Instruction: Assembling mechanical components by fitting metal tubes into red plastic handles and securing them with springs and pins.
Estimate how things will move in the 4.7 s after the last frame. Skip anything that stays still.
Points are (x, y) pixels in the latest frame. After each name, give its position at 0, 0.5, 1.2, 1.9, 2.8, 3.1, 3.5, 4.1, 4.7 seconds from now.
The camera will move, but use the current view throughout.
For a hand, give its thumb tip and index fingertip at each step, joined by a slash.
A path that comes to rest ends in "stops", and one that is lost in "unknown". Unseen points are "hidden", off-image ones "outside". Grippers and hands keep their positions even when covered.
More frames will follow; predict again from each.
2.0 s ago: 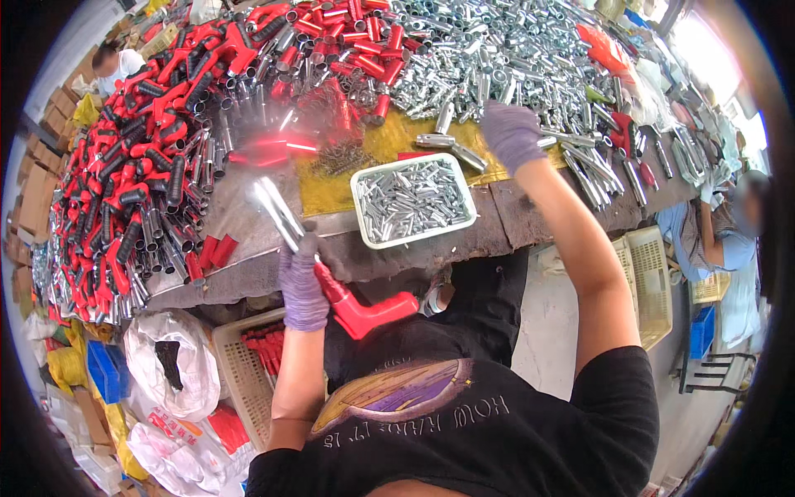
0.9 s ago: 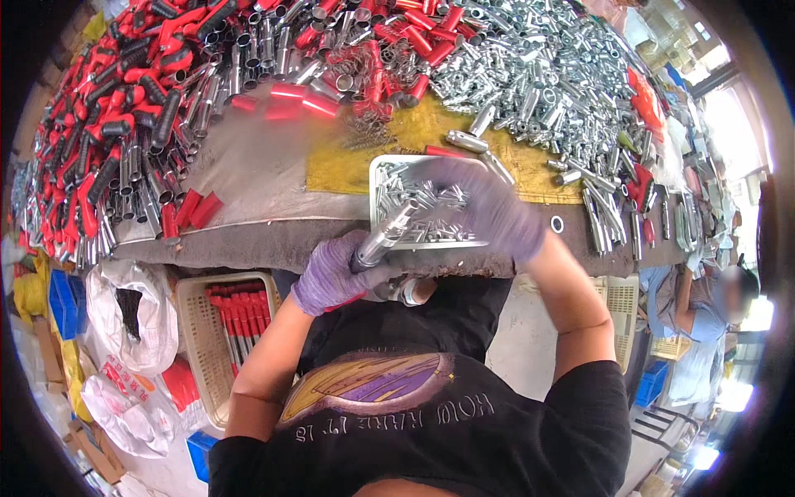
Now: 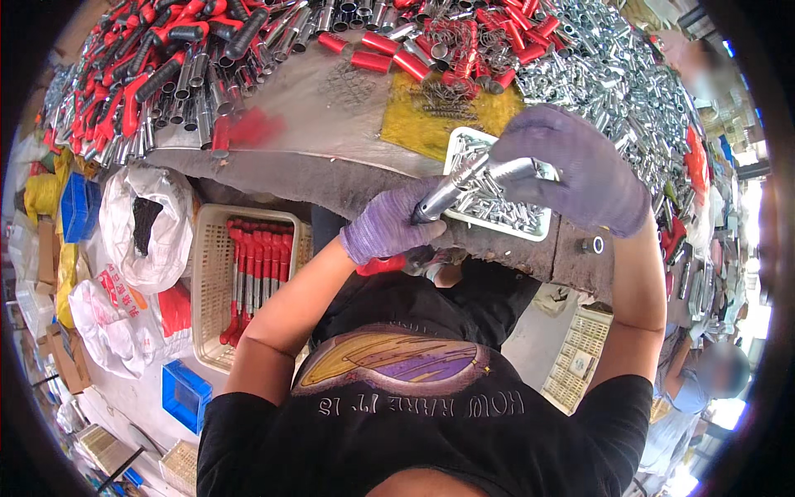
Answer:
red-handled tool with chrome barrel: (422, 216) (429, 220) (433, 227) (435, 239) (450, 291) (439, 327) (395, 302) (437, 303) (438, 280)
short silver metal nozzle: (513, 170) (487, 179) (480, 210) (482, 230) (492, 296) (407, 266) (344, 242) (419, 276) hidden
left hand: (443, 231)/(451, 184) (443, 236)/(453, 188) (447, 247)/(460, 200) (443, 255)/(462, 216) (453, 293)/(476, 251) (457, 294)/(470, 257) (393, 268)/(390, 273) (432, 300)/(438, 304) (434, 274)/(431, 275)
right hand: (515, 191)/(503, 156) (479, 205)/(463, 170) (494, 222)/(493, 182) (483, 252)/(495, 211) (451, 324)/(437, 292) (410, 371)/(399, 357) (423, 354)/(436, 302) (435, 322)/(445, 306) (434, 292)/(445, 276)

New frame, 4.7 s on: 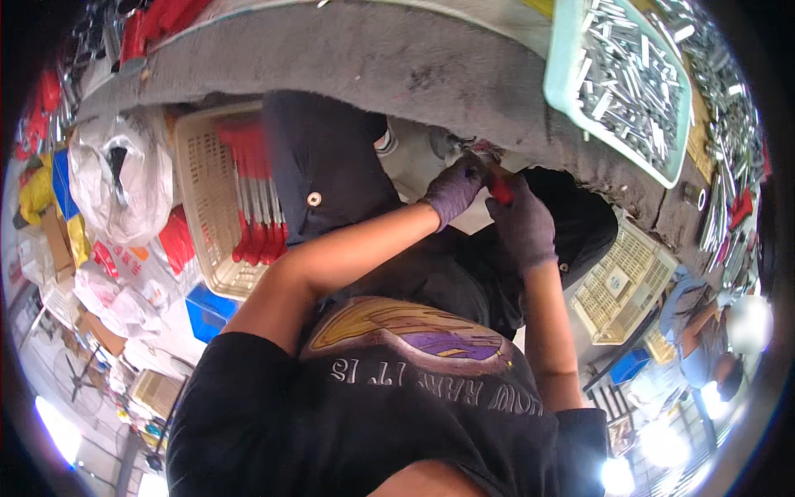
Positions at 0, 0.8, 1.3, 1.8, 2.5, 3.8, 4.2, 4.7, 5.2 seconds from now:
red-handled tool with chrome barrel: (494, 180) (483, 182) (476, 183) (400, 246) (243, 171) (254, 170) (249, 186) hidden hidden
left hand: (489, 171)/(484, 170) (497, 206)/(509, 197) (474, 142)/(473, 132) (278, 120)/(313, 117) (244, 181)/(238, 165) (273, 132)/(242, 127) (263, 137)/(247, 129) (338, 106)/(340, 96) (346, 132)/(349, 119)
right hand: (491, 198)/(505, 176) (455, 172)/(458, 155) (492, 222)/(493, 203) (502, 248)/(460, 248) (231, 207)/(246, 199) (258, 252)/(250, 220) (599, 250)/(596, 240) (501, 292)/(495, 285) (541, 240)/(533, 232)

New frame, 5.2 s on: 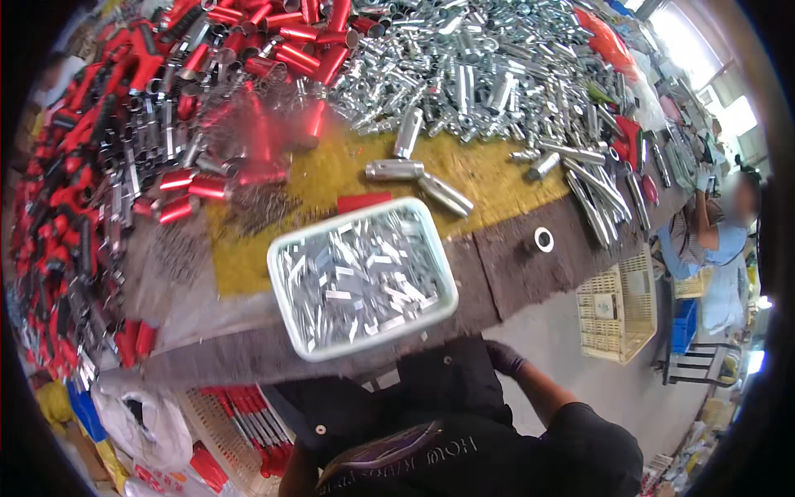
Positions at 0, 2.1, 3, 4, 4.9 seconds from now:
silver inner metal cylinder: hidden hidden (274, 337) (168, 295) (201, 288)
left hand: (286, 364)/(284, 353) (296, 419)/(291, 411) (317, 415)/(292, 324) (182, 322)/(177, 304) (206, 323)/(199, 298)
right hand: (480, 349)/(472, 347) (556, 279)/(550, 268) (288, 387)/(285, 357) (142, 164)/(135, 175) (143, 144)/(159, 126)

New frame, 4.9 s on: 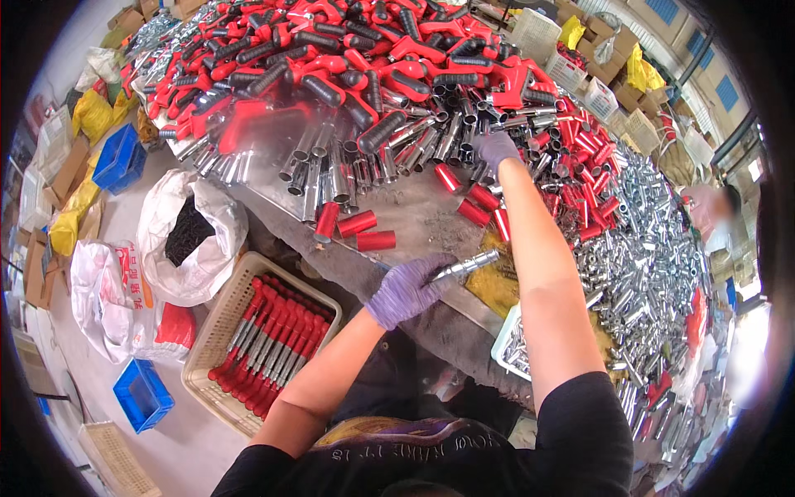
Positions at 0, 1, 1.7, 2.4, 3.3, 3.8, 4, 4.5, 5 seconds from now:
silver inner metal cylinder: (466, 266) (548, 365) (517, 396) (508, 351) hidden hidden hidden hidden hidden
hollow chrome tube: hidden (561, 348) (532, 369) (499, 348) (508, 362) (500, 402) (497, 388) (459, 370) (478, 380)
red cylindrical sleeve: (567, 256) (567, 256) (567, 256) (567, 256) (567, 256) (567, 256) (571, 258) (582, 276) (585, 323)
left hand: (448, 283)/(449, 266) (528, 378)/(519, 369) (531, 381)/(525, 374) (496, 373)/(491, 364) (509, 389)/(502, 364) (496, 422)/(503, 385) (492, 416)/(495, 386) (453, 383)/(455, 375) (471, 395)/(472, 387)
right hand: (474, 141)/(487, 142) (601, 324)/(591, 312) (555, 336)/(545, 334) (540, 337)/(538, 333) (515, 385)/(517, 370) (527, 397)/(528, 380) (567, 283)/(568, 272) (607, 288)/(595, 277) (582, 341)/(601, 316)

